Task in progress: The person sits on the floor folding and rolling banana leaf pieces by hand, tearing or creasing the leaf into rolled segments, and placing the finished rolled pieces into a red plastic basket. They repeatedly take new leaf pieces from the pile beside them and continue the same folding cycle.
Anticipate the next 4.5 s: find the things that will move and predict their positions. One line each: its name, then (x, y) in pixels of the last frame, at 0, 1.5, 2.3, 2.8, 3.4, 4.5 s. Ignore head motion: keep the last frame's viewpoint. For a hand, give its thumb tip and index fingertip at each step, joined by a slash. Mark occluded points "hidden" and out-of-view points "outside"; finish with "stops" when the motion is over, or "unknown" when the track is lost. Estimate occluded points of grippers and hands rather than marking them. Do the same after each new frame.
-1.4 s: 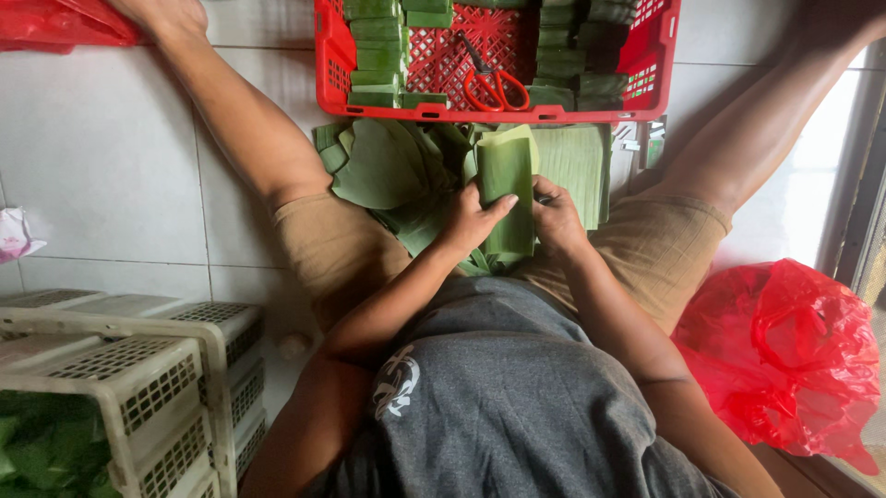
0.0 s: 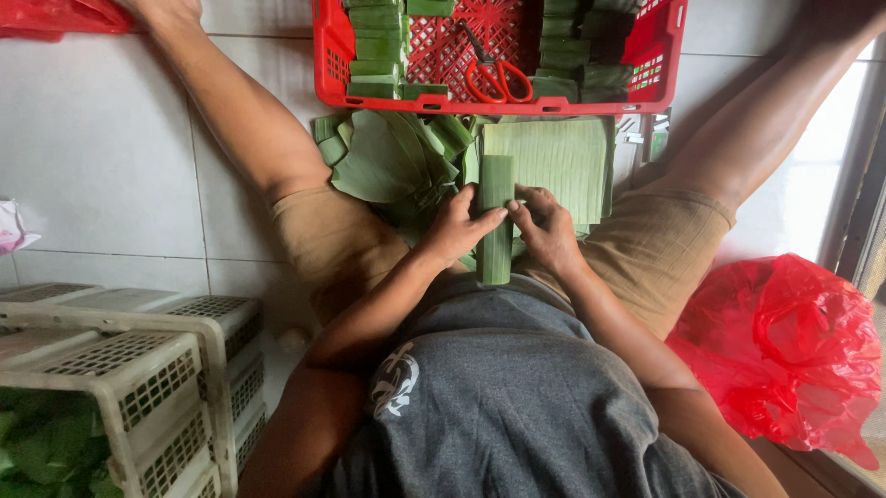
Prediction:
rolled banana leaf wrapper: (496, 219) (502, 246) (501, 247) (478, 237) (469, 260) (497, 179)
small teal stapler: hidden (544, 216) (527, 243) (516, 259) (507, 229) (557, 199)
left hand: (505, 214)/(499, 197) (494, 202)/(497, 196) (504, 199)/(501, 202) (480, 187)/(493, 199) (497, 210)/(490, 211) (469, 180)/(490, 151)
right hand: (513, 206)/(515, 188) (513, 213)/(514, 209) (512, 204)/(514, 205) (518, 220)/(502, 217) (494, 247)/(508, 213) (536, 203)/(545, 169)

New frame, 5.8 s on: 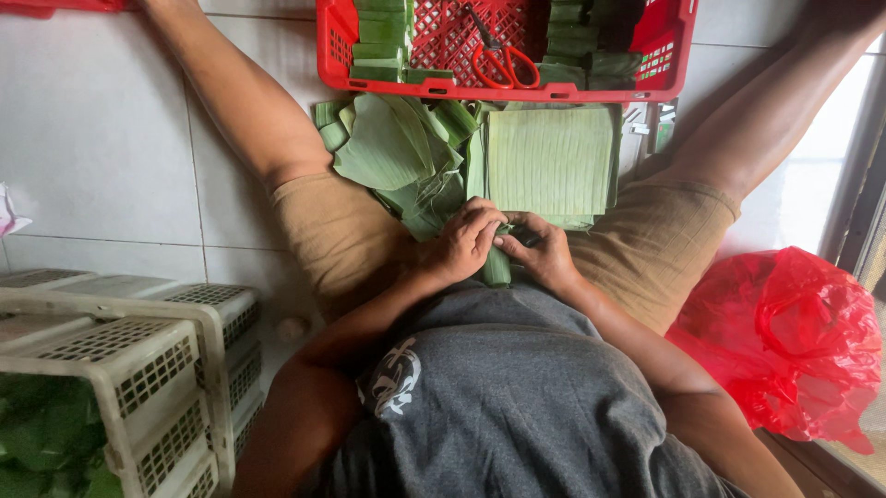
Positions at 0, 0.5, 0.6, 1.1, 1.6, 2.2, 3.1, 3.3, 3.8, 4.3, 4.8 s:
rolled banana leaf wrapper: (497, 259) (498, 247) (497, 248) (497, 250) (495, 221) (481, 236) (480, 244) (486, 203) (436, 186) hidden hidden
small teal stapler: (523, 234) hidden hidden hidden hidden (514, 226) (501, 224) (548, 185) (524, 208) (535, 194) (530, 202)
broad gray-green banana leaf piece: (378, 142) (378, 142) (378, 142) (378, 142) (378, 142) (378, 142) (378, 142) (378, 142) (378, 142) (378, 142) (375, 123)
left hand: (497, 221)/(501, 218) (484, 222)/(491, 220) (486, 223)/(493, 220) (499, 226)/(493, 222) (490, 188)/(502, 194) (485, 198)/(491, 201) (485, 206)/(487, 206) (465, 177)/(487, 173) (435, 161)/(435, 139) outside (425, 133)/(395, 120)
right hand: (501, 238)/(505, 220) (512, 236)/(506, 226) (509, 240)/(505, 226) (509, 223)/(508, 217) (528, 184)/(525, 190) (501, 240)/(513, 191) (490, 233)/(507, 211) (547, 188)/(536, 174) (505, 210)/(513, 199) (516, 192)/(526, 184) (510, 199)/(517, 199)

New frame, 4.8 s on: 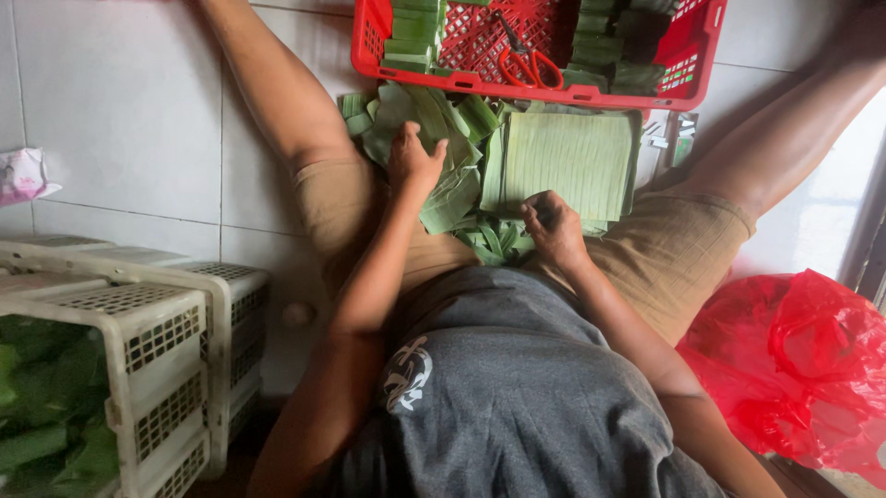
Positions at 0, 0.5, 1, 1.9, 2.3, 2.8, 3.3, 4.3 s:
small teal stapler: (544, 212) (525, 231) (542, 227) hidden hidden hidden hidden (563, 158)
broad gray-green banana leaf piece: (399, 120) (489, 188) (526, 182) (507, 188) (513, 189) (496, 188) (490, 194) (502, 195)
left hand: (446, 137)/(418, 121) (479, 209)/(484, 202) (472, 181)/(480, 177) (503, 188)/(501, 181) (492, 175)/(498, 180) (489, 172)/(496, 168) (484, 186)/(472, 195) (490, 178)/(502, 164)
right hand: (525, 207)/(531, 208) (500, 196)/(495, 198) (526, 197)/(524, 173) (538, 192)/(525, 185) (513, 212)/(509, 211) (583, 119)/(586, 119) (600, 69)/(593, 67) (547, 181)/(548, 149)

